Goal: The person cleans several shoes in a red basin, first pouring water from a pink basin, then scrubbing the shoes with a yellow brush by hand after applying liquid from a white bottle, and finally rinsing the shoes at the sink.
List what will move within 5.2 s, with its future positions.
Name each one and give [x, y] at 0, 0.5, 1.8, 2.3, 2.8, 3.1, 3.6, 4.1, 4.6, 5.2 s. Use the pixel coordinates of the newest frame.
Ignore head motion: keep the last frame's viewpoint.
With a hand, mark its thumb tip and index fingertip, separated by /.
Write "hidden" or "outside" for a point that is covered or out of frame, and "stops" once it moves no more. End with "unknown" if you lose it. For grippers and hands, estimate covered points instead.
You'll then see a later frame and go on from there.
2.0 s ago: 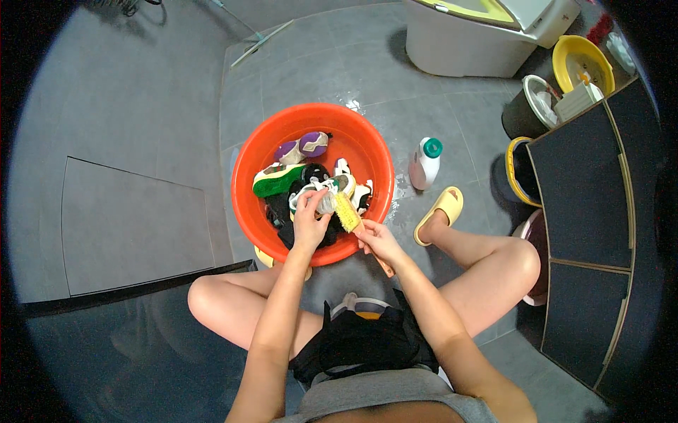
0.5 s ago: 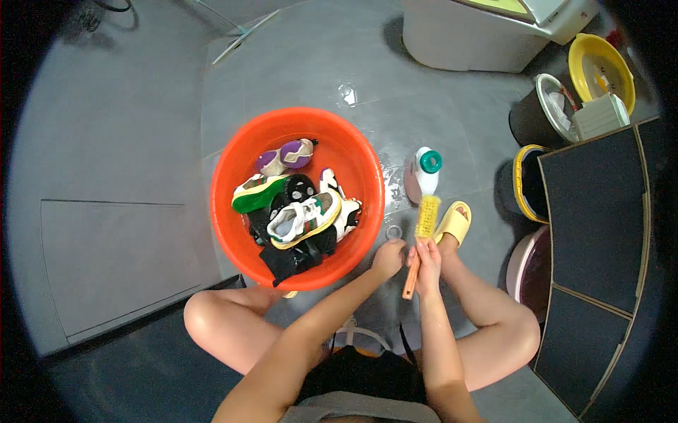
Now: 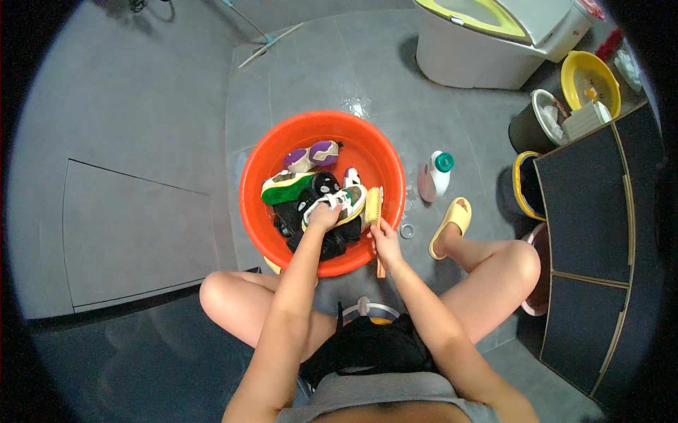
yellow scrub brush with orange handle: [376, 220] [370, 198] [346, 237] [343, 225] [351, 202] [340, 212] [346, 225] [347, 230] [338, 236] [381, 206]
white sneaker with green sole: [339, 206] [345, 211] [332, 208] [329, 210] [335, 210] [332, 212] [347, 211] [344, 218] [345, 222] [352, 233]
left hand: [342, 205]/[327, 209] [345, 206]/[350, 199] [320, 206]/[325, 199] [316, 208]/[322, 203] [323, 208]/[328, 201] [320, 211]/[326, 205] [340, 218]/[345, 213] [339, 231]/[344, 218] [330, 225]/[341, 221] [358, 235]/[364, 243]
right hand: [372, 227]/[368, 220] [367, 211]/[369, 203] [346, 248]/[347, 238] [345, 240]/[344, 233] [351, 214]/[353, 211] [343, 229]/[344, 222] [349, 240]/[348, 231] [352, 243]/[349, 232] [345, 251]/[342, 240] [378, 214]/[383, 215]

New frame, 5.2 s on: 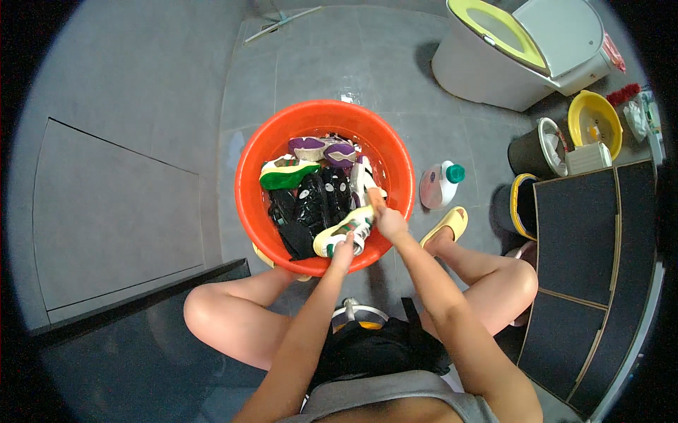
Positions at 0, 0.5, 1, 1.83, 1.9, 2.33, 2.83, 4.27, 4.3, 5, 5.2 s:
yellow scrub brush with orange handle: [378, 205] [336, 230] [351, 205] [340, 237] [338, 227] [322, 231] [334, 235] [295, 229] [286, 231] [351, 212] [345, 208]
white sneaker with green sole: [345, 229] [335, 236] [329, 229] [325, 216] [321, 215] [329, 217] [330, 217] [305, 246] [307, 246] [321, 230] [320, 215]
left hand: [352, 232]/[355, 240] [341, 240]/[341, 253] [322, 222]/[330, 218] [302, 217]/[312, 210] [301, 216]/[311, 209] [304, 218]/[317, 212] [308, 216]/[322, 211] [317, 245]/[314, 236] [317, 245]/[313, 235] [319, 230]/[314, 221] [333, 197]/[325, 208]
right hand: [376, 213]/[379, 214] [342, 243]/[344, 241] [352, 216]/[353, 212] [338, 248]/[339, 234] [337, 236]/[337, 224] [329, 241]/[327, 234] [337, 247]/[334, 235] [312, 240]/[306, 235] [297, 239]/[292, 234] [359, 227]/[358, 216] [346, 219]/[346, 208]

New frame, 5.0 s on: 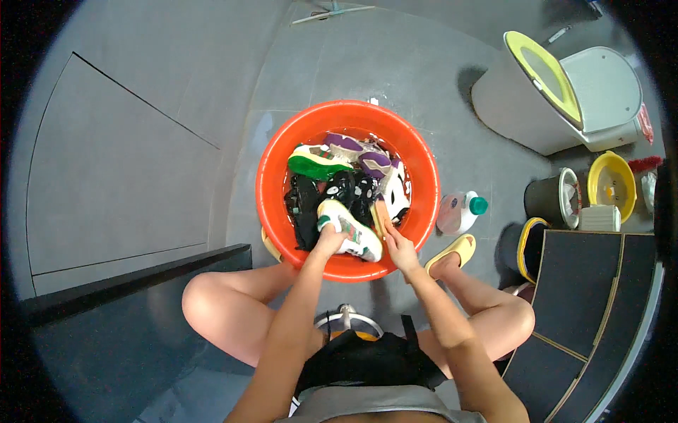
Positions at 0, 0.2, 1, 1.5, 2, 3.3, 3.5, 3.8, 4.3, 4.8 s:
yellow scrub brush with orange handle: [383, 221] [379, 216] [364, 231] [368, 235] [366, 221] [371, 218] [355, 234] [355, 200] [373, 226] [353, 210]
white sneaker with green sole: [351, 231] [355, 216] [349, 228] [351, 227] [351, 230] [343, 209] [331, 213] [358, 223] [360, 205] [359, 208]
left hand: [348, 230]/[345, 220] [372, 203]/[359, 210] [354, 213]/[358, 205] [355, 210]/[358, 201] [354, 213]/[360, 205] [350, 235]/[353, 230] [334, 228]/[338, 226] [357, 240]/[357, 236] [355, 213]/[356, 205] [344, 221]/[346, 212]
right hand: [388, 237]/[389, 225] [377, 226]/[380, 215] [362, 248]/[364, 234] [365, 248]/[367, 236] [365, 236]/[368, 223] [371, 228]/[372, 219] [355, 252]/[357, 238] [359, 216]/[359, 201] [375, 239]/[375, 227] [357, 226]/[357, 214]

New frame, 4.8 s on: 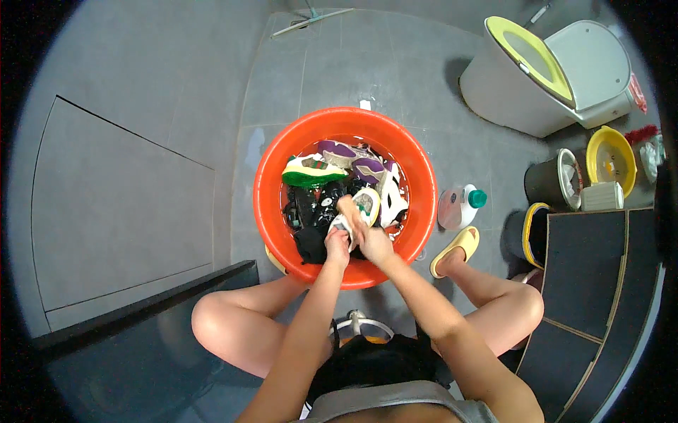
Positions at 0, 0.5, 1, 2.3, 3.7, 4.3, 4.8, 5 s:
yellow scrub brush with orange handle: [352, 216] [349, 225] [355, 223] [387, 208] [371, 210] [378, 204] [377, 208] [361, 216]
white sneaker with green sole: [358, 213] [358, 215] [365, 221] [360, 229] [355, 229] [363, 226] [359, 232] [345, 236]
left hand: [344, 228]/[345, 218] [338, 226]/[344, 222] [353, 239]/[357, 235] [370, 245]/[360, 233] [355, 245]/[346, 238] [359, 234]/[359, 230] [346, 237]/[352, 235] [331, 238]/[338, 234]
right hand: [357, 232]/[356, 219] [355, 240]/[355, 227] [364, 239]/[366, 237] [388, 219]/[390, 207] [371, 225]/[373, 211] [378, 215]/[380, 206] [379, 218]/[379, 211] [366, 229]/[364, 223]

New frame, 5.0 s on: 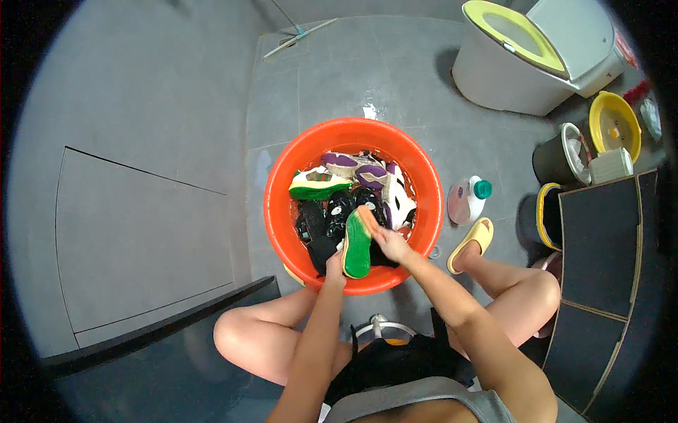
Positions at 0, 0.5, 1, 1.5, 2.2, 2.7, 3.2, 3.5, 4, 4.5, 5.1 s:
yellow scrub brush with orange handle: [369, 222] [367, 238] [379, 215] [375, 224] [349, 253] [379, 233] [369, 213] [369, 227] [383, 249] [392, 245] [372, 245]
white sneaker with green sole: [357, 243] [356, 241] [365, 234] [359, 240] [348, 236] [359, 217] [360, 218] [360, 216] [351, 215] [352, 214] [352, 231]
left hand: [343, 247]/[350, 242] [339, 245]/[346, 239] [350, 242]/[357, 236] [343, 242]/[352, 236] [333, 246]/[338, 243] [367, 251]/[363, 239] [362, 254]/[363, 240] [363, 250]/[361, 245] [345, 235]/[344, 235] [351, 229]/[342, 226] [350, 252]/[341, 247]
right hand: [375, 234]/[373, 229] [374, 252]/[371, 243] [379, 220]/[380, 219] [379, 235]/[379, 230] [356, 266]/[354, 257] [382, 249]/[385, 232] [371, 226]/[372, 213] [374, 236]/[372, 223] [387, 259]/[387, 249] [395, 255]/[394, 243] [373, 255]/[374, 242]

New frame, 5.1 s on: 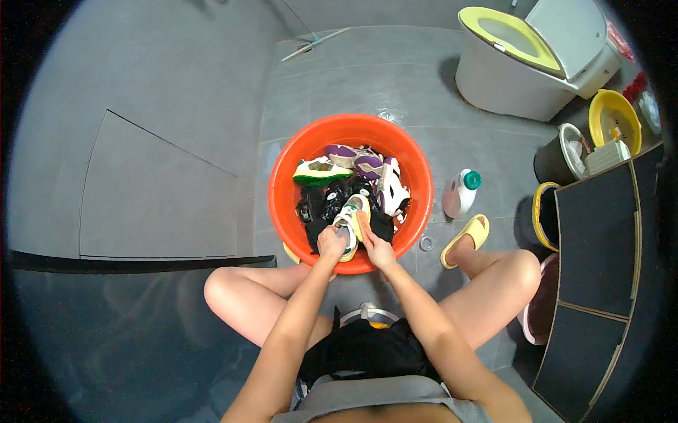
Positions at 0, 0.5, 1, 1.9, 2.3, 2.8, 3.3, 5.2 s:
yellow scrub brush with orange handle: [364, 231] [376, 225] [351, 228] [370, 199] [368, 211] [366, 215] [352, 238] [371, 216]
gray insole: [344, 238] [326, 230] [352, 202] [349, 210] [355, 202] [355, 203] [353, 203] [357, 213]
left hand: [343, 236]/[335, 230] [318, 237]/[314, 232] [342, 228]/[350, 221] [351, 230]/[353, 221] [355, 230]/[355, 220] [352, 231]/[356, 224] [349, 236]/[349, 228] [360, 230]/[359, 229]
right hand: [364, 240]/[366, 229] [375, 233]/[377, 224] [355, 242]/[357, 232] [369, 211]/[371, 205] [369, 223]/[371, 209] [365, 227]/[368, 216] [353, 254]/[355, 240] [376, 227]/[378, 212]

